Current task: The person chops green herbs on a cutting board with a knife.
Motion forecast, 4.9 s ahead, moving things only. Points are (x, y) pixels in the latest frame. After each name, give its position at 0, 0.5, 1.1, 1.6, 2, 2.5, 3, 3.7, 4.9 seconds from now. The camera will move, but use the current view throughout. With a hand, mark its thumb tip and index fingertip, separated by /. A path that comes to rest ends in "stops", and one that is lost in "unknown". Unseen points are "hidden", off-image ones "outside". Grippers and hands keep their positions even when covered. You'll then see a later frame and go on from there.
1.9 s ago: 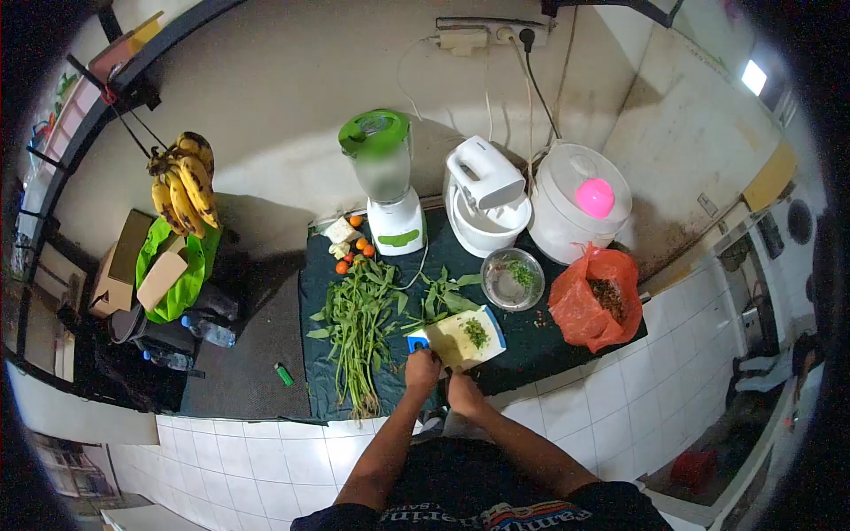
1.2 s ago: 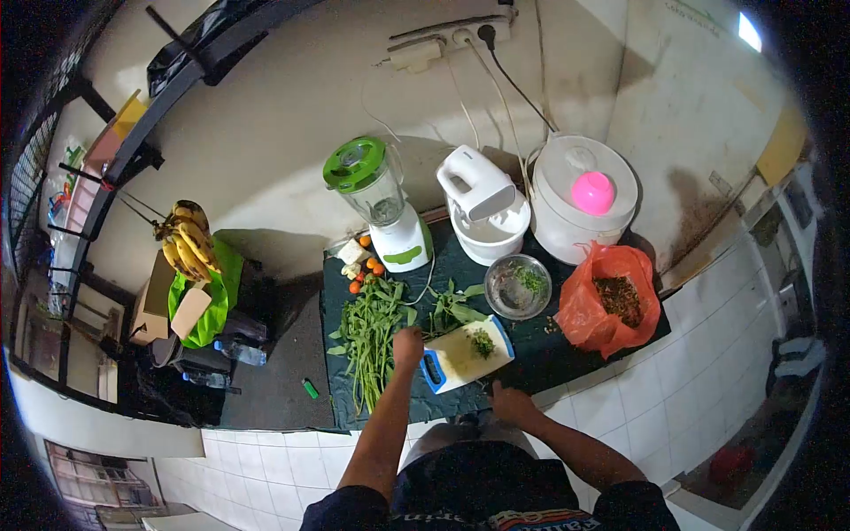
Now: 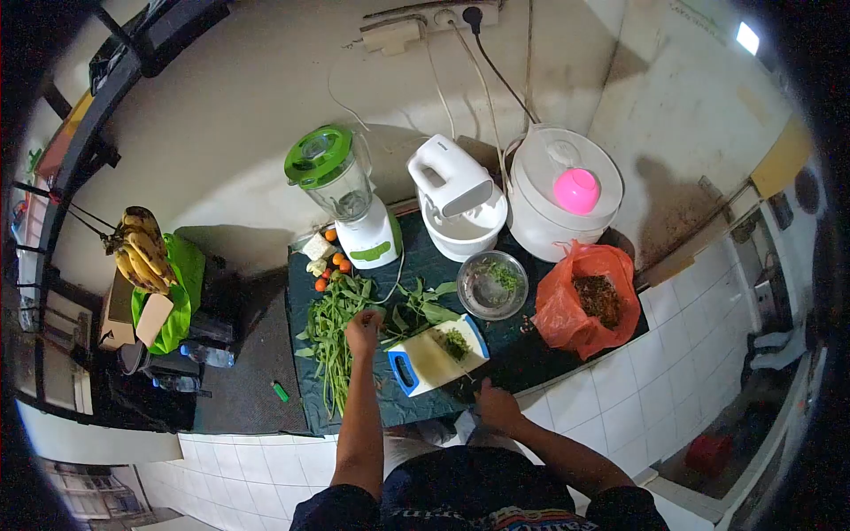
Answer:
kitchen knife: (460, 368) (462, 369) (458, 372) (450, 366) (446, 367) (439, 356) (438, 357) (435, 360) (430, 364)
green herb stem: (380, 312) (437, 352) (439, 357) (439, 357) (439, 358) (437, 358) (435, 357) (432, 359) (428, 365)
left hand: (378, 317)/(374, 315) (439, 359)/(436, 354) (434, 364)/(433, 361) (434, 368)/(436, 359) (432, 369)/(436, 360) (430, 369)/(435, 361) (428, 366)/(431, 358) (427, 371)/(430, 365) (425, 379)/(428, 370)
right hand: (476, 396)/(488, 390) (473, 396)/(485, 391) (467, 395)/(478, 392) (462, 393)/(473, 389) (451, 388)/(460, 388) (445, 378)/(453, 378) (441, 375)/(454, 376) (439, 379)/(451, 377) (436, 385)/(448, 382)

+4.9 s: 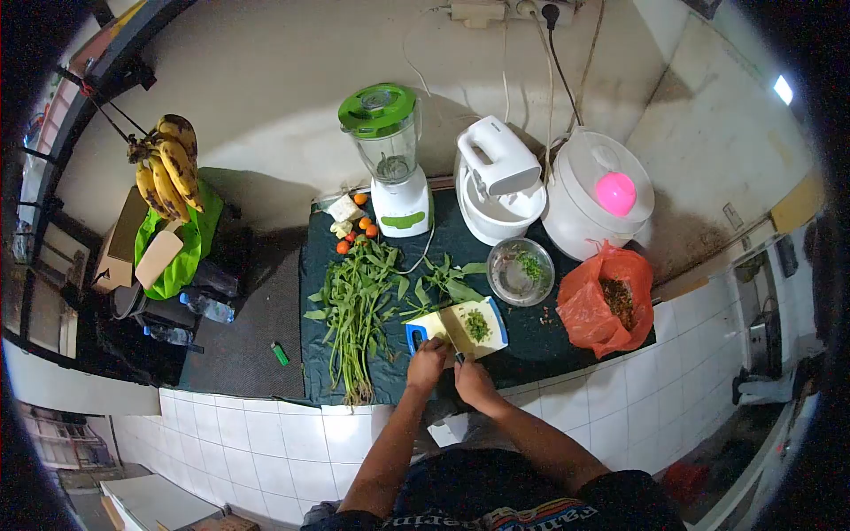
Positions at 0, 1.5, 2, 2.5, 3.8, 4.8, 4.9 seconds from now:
kitchen knife: (452, 341) (452, 347) (448, 345) (448, 348) (443, 352) (476, 348) (485, 346)
right hand: (455, 363)/(467, 362) (455, 367)/(465, 366) (452, 364)/(463, 365) (454, 370)/(463, 367) (451, 373)/(462, 374) (480, 378)/(493, 377) (487, 373)/(500, 373)

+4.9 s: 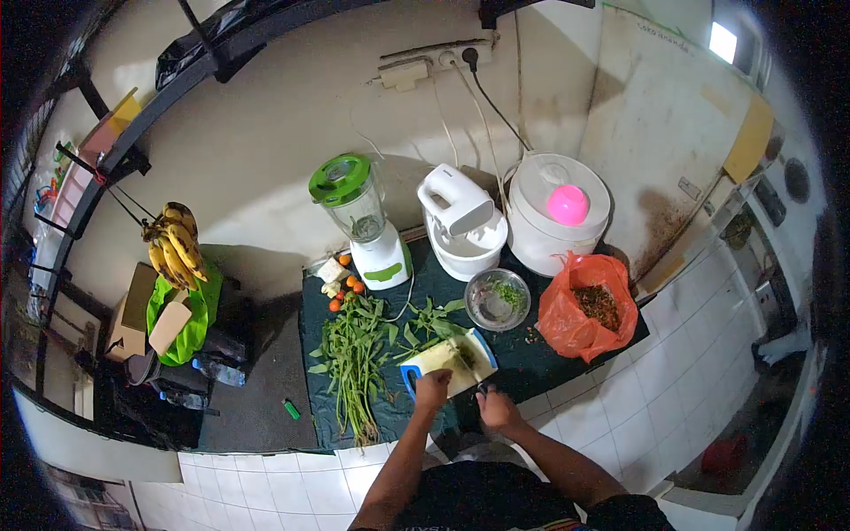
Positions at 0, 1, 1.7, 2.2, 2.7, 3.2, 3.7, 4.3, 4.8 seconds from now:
kitchen knife: (471, 372) (474, 386) (471, 384) (477, 393) (476, 378) (470, 377) (459, 376) stops
green herb stem: hidden (412, 350) (409, 343) (431, 366) (444, 366) stops
left hand: (445, 378)/(445, 374) (411, 359)/(411, 356) (401, 349)/(400, 348) (431, 368)/(429, 363) (443, 374)/(442, 369) (444, 376)/(447, 370) (444, 377)/(448, 372) (442, 375)/(445, 369) (441, 376)/(441, 371)
right hand: (478, 396)/(491, 394) (494, 407)/(504, 404) (492, 407)/(503, 402) (489, 413)/(501, 411) (489, 399)/(499, 397) (482, 398)/(493, 395) (475, 408)/(484, 410) (461, 417)/(472, 417) (458, 408)/(467, 413)

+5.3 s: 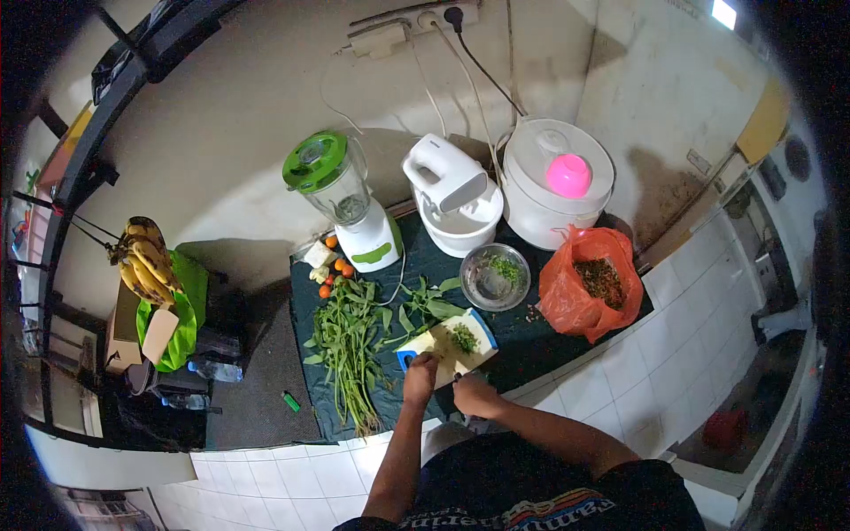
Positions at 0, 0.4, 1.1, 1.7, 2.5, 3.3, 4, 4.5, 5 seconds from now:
kitchen knife: (449, 364) (447, 358) (442, 358) (440, 358) (439, 355) (435, 356) stops
right hand: (454, 388)/(463, 392) (451, 380)/(461, 387) (446, 378)/(457, 378) (445, 383)/(455, 384) (443, 376)/(453, 377) (439, 373)/(450, 372) (438, 378)/(453, 385) stops

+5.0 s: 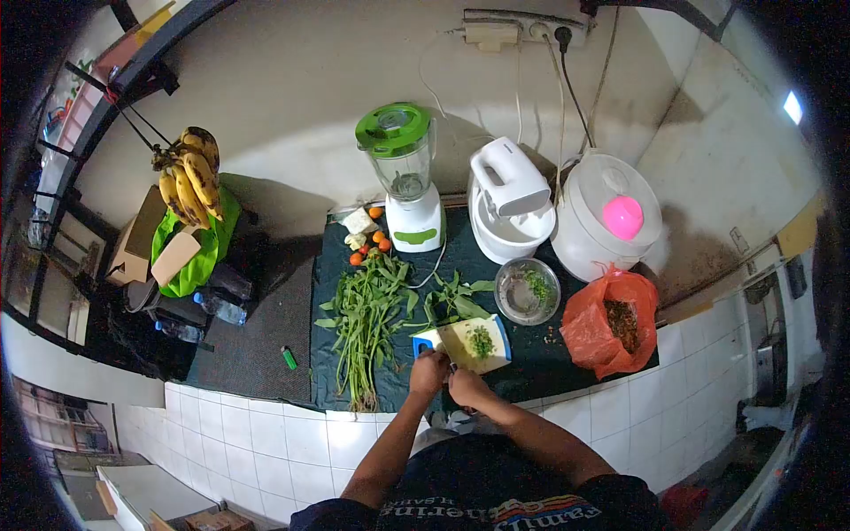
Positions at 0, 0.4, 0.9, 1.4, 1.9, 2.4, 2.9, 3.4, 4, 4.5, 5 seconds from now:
kitchen knife: (448, 354) (447, 353) (446, 355) (480, 354) (481, 371) (475, 374) (475, 378) (479, 378) (484, 361) (474, 355) (472, 348)
green herb stem: hidden hidden hidden hidden hidden (412, 311) (414, 312) (420, 338) (461, 351) stops
left hand: (446, 362)/(444, 361) (445, 360)/(442, 360) (447, 361)/(443, 363) (431, 339)/(433, 333) (418, 336)/(419, 331) (407, 320)/(406, 315) (409, 329)/(413, 313) (417, 348)/(415, 340) (457, 363)/(458, 358) stops
right hand: (448, 376)/(457, 381) (449, 377)/(458, 380) (458, 382)/(461, 386) (495, 380)/(505, 376) (499, 404)/(509, 398) (494, 405)/(505, 400) (496, 411)/(506, 405) (494, 406)/(504, 403) (488, 384)/(498, 384) (480, 379)/(491, 378) (470, 370)/(479, 374)

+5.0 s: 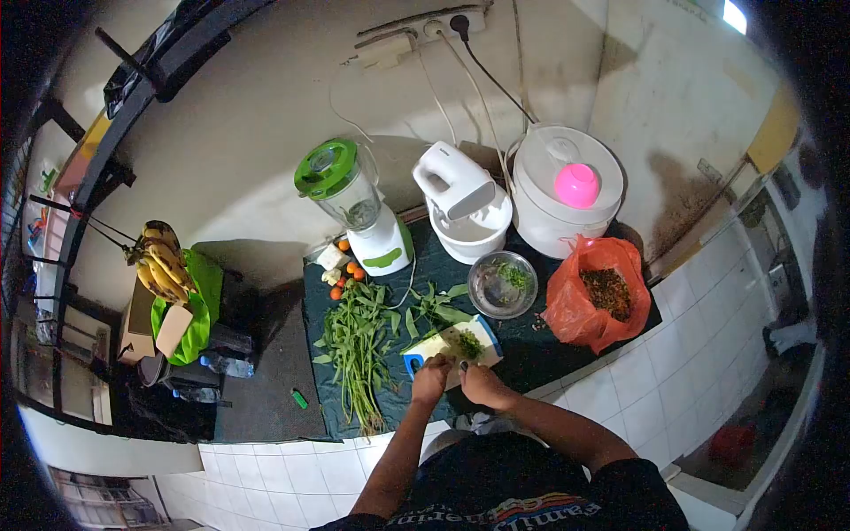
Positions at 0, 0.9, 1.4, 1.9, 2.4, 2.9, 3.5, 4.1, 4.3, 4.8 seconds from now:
kitchen knife: (457, 353) (456, 355) (456, 362) (454, 364) (449, 361) (445, 358) (444, 361) (446, 366) (440, 358) (440, 361)

